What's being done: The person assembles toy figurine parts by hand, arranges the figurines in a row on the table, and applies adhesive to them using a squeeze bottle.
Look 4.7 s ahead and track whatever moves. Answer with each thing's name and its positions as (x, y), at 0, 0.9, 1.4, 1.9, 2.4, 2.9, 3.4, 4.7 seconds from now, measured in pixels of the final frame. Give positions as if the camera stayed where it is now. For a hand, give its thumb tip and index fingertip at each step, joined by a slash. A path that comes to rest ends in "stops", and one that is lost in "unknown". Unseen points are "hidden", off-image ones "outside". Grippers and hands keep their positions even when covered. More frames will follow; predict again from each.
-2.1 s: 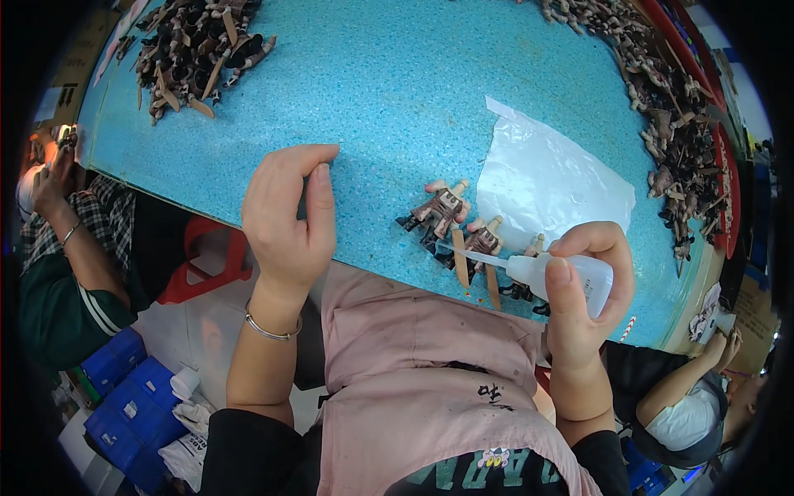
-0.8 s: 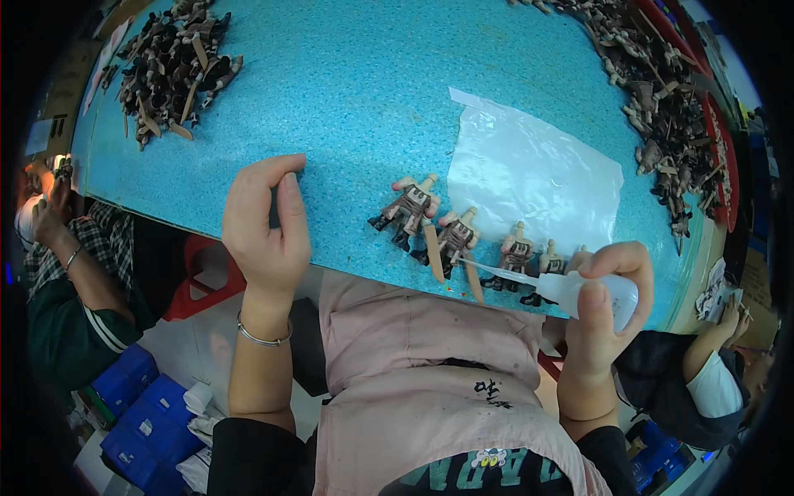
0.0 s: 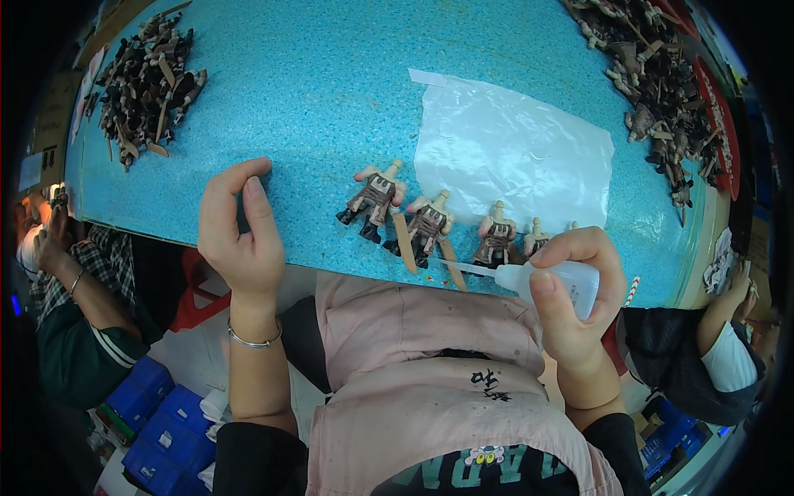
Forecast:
white squeeze glue bottle: (555, 285) (610, 308) (604, 305) (606, 306) (636, 322) (630, 316) (636, 320) (645, 323)
left hand: (249, 179)/(259, 164) (242, 178)/(252, 163) (239, 179)/(248, 163) (237, 179)/(246, 161) (233, 177)/(241, 160) stops
right hand: (521, 277)/(539, 261) (598, 302)/(611, 287) (584, 297)/(600, 286) (582, 298)/(597, 287) (619, 316)/(630, 305) (608, 308)/(621, 297) (618, 316)/(630, 304) (629, 315)/(640, 306)

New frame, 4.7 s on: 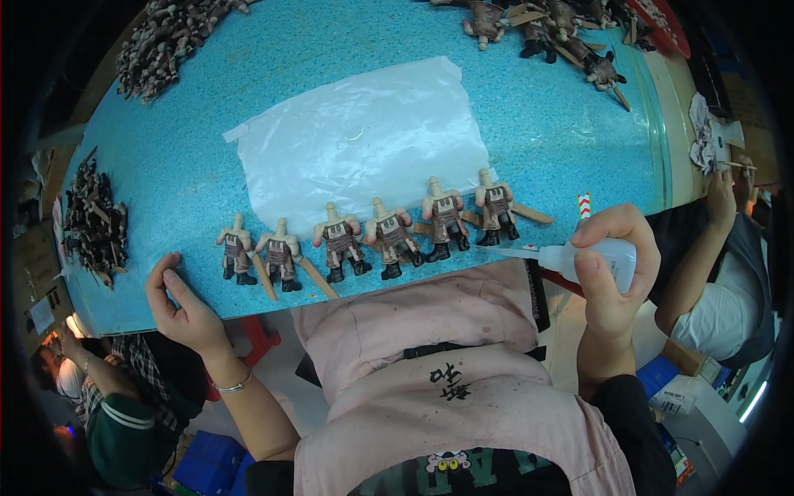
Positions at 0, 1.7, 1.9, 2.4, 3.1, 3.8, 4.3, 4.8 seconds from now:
white squeeze glue bottle: (588, 262) (626, 255) (655, 202) hidden hidden hidden hidden hidden
heap of small striped figurines: (167, 43) (167, 43) (167, 43) (167, 43) (155, 31) (185, 22) outside (245, 14)
left hand: (167, 272)/(168, 256) (164, 273)/(165, 258) (176, 274)/(179, 261) (191, 271)/(189, 261) (197, 268)/(191, 258) unknown
right hand: (568, 255)/(581, 238) (611, 242)/(617, 231) (651, 181)/(644, 172) unknown

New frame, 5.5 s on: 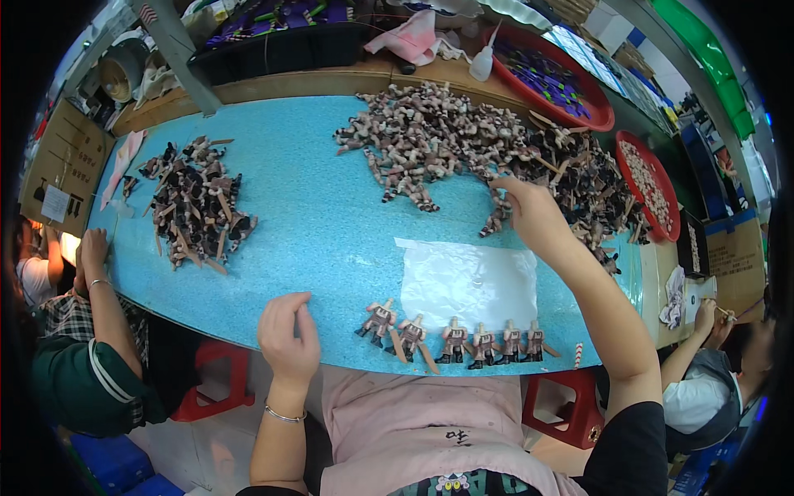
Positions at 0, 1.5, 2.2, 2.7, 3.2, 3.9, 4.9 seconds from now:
large figurine with black boots and sword: (380, 319) (382, 328) (403, 391) (407, 389) (408, 386) (419, 393) (432, 414)
small figurine with striped legs: (501, 193) (525, 274) (437, 400) (418, 404) (416, 403) (433, 411) (424, 410)
left hand: (300, 308)/(303, 298) (368, 355)/(390, 307) (392, 417)/(397, 367) (403, 416)/(409, 370) (399, 410)/(406, 375) (408, 418)/(406, 387) (429, 415)/(428, 402)
right hand: (505, 197)/(494, 187) (525, 279)/(520, 271) (444, 408)/(433, 392) (420, 414)/(415, 394) (417, 413)/(416, 394) (445, 415)/(447, 376) (439, 416)/(438, 416)

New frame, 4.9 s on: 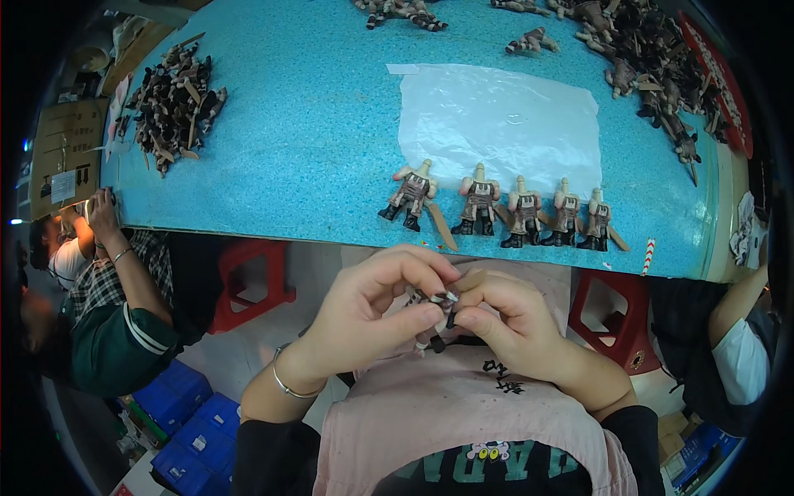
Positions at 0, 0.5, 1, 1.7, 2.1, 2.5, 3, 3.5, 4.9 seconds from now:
large figurine with black boots and sword: (439, 315) (447, 297) (450, 296) (361, 249) (286, 191) (134, 97) hidden hidden hidden
large figurine with black boots and sword: (413, 188) (413, 188) (413, 188) (413, 188) (413, 188) (413, 188) (413, 188) (384, 185) (408, 263)
small figurine with striped legs: (434, 305) (434, 311) (441, 319) (363, 267) (294, 199) (141, 99) hidden hidden hidden
small figurine with striped legs: (531, 42) (531, 42) (531, 42) (531, 42) (561, 51) (574, 48) (551, 106) (560, 116) (475, 238)
left hand: (437, 315)/(440, 294) (441, 332)/(439, 271) (451, 344)/(455, 287) (373, 291)/(364, 243) (304, 216)/(283, 183) (143, 90)/(130, 88) (417, 248)/(437, 181) (372, 231)/(385, 172) (404, 300)/(409, 227)
right hand: (455, 316)/(455, 316) (448, 337)/(462, 294) (457, 321)/(456, 277) (550, 83)/(536, 53) (557, 61)/(571, 57) (583, 57)/(575, 43) (539, 112)/(537, 103) (557, 124)/(548, 115) (498, 237)/(481, 223)

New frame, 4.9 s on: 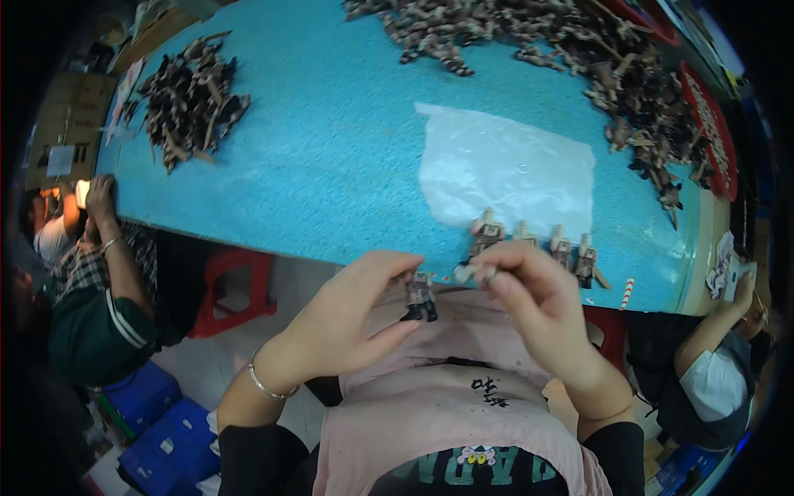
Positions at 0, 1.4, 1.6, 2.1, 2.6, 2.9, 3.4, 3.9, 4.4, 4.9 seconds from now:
large figurine with black boots and sword: (418, 293) (413, 286) (404, 277) (428, 328) (431, 309) (428, 310) (412, 289) (220, 147) stops
large figurine with black boots and sword: (486, 233) (486, 233) (486, 233) (486, 233) (486, 233) (486, 233) (486, 233) (486, 233) (486, 233) (470, 243)
small figurine with striped legs: (478, 273) (427, 304) (415, 301) (415, 324) (411, 311) (421, 328) (408, 312) (223, 154) hidden hidden
small figurine with striped legs: (538, 57) (538, 57) (538, 57) (538, 57) (538, 57) (538, 57) (538, 57) (532, 56) (551, 76) (542, 160)
left hand: (405, 325)/(416, 259) (397, 301)/(402, 278) (388, 307)/(383, 280) (414, 325)/(421, 302) (424, 333)/(417, 277) (421, 360)/(437, 306) (412, 345)/(418, 299) (233, 173)/(228, 140) (395, 258)/(412, 203) (446, 277)/(469, 223)
right hand: (496, 273)/(482, 259) (432, 322)/(427, 288) (454, 314)/(462, 268) (439, 332)/(439, 343) (424, 343)/(432, 308) (436, 340)/(445, 283) (460, 315)/(459, 271) (543, 68)/(537, 57) (551, 78)/(555, 69) (531, 166)/(530, 152)

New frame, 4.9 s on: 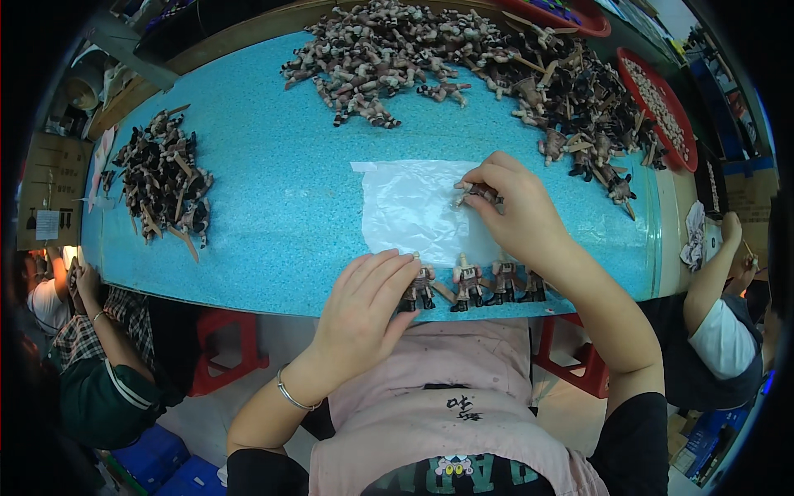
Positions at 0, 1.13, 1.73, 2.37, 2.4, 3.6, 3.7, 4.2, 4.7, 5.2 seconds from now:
large figurine with black boots and sword: (418, 283) (392, 330) (395, 328) (388, 329) (390, 331) (404, 345) (406, 345) (376, 314) (130, 183) (130, 189)
small figurine with striped legs: (480, 192) (408, 346) (410, 348) (401, 345) (404, 347) (402, 363) (405, 361) (376, 336) (131, 193) (132, 196)
left hand: (408, 315)/(417, 264) (400, 362)/(396, 313) (390, 346)/(395, 323) (380, 355)/(372, 329) (381, 356)/(374, 333) (411, 392)/(416, 342) (415, 391)/(416, 342) (388, 361)/(379, 318) (147, 177)/(138, 166) (150, 186)/(137, 162)
right hand: (472, 199)/(470, 186) (416, 361)/(404, 335) (413, 360)/(406, 338) (433, 346)/(421, 350) (431, 349)/(420, 362) (417, 369)/(407, 322) (419, 365)/(404, 323) (432, 334)/(414, 295) (446, 94)/(455, 89) (490, 116)/(483, 90)

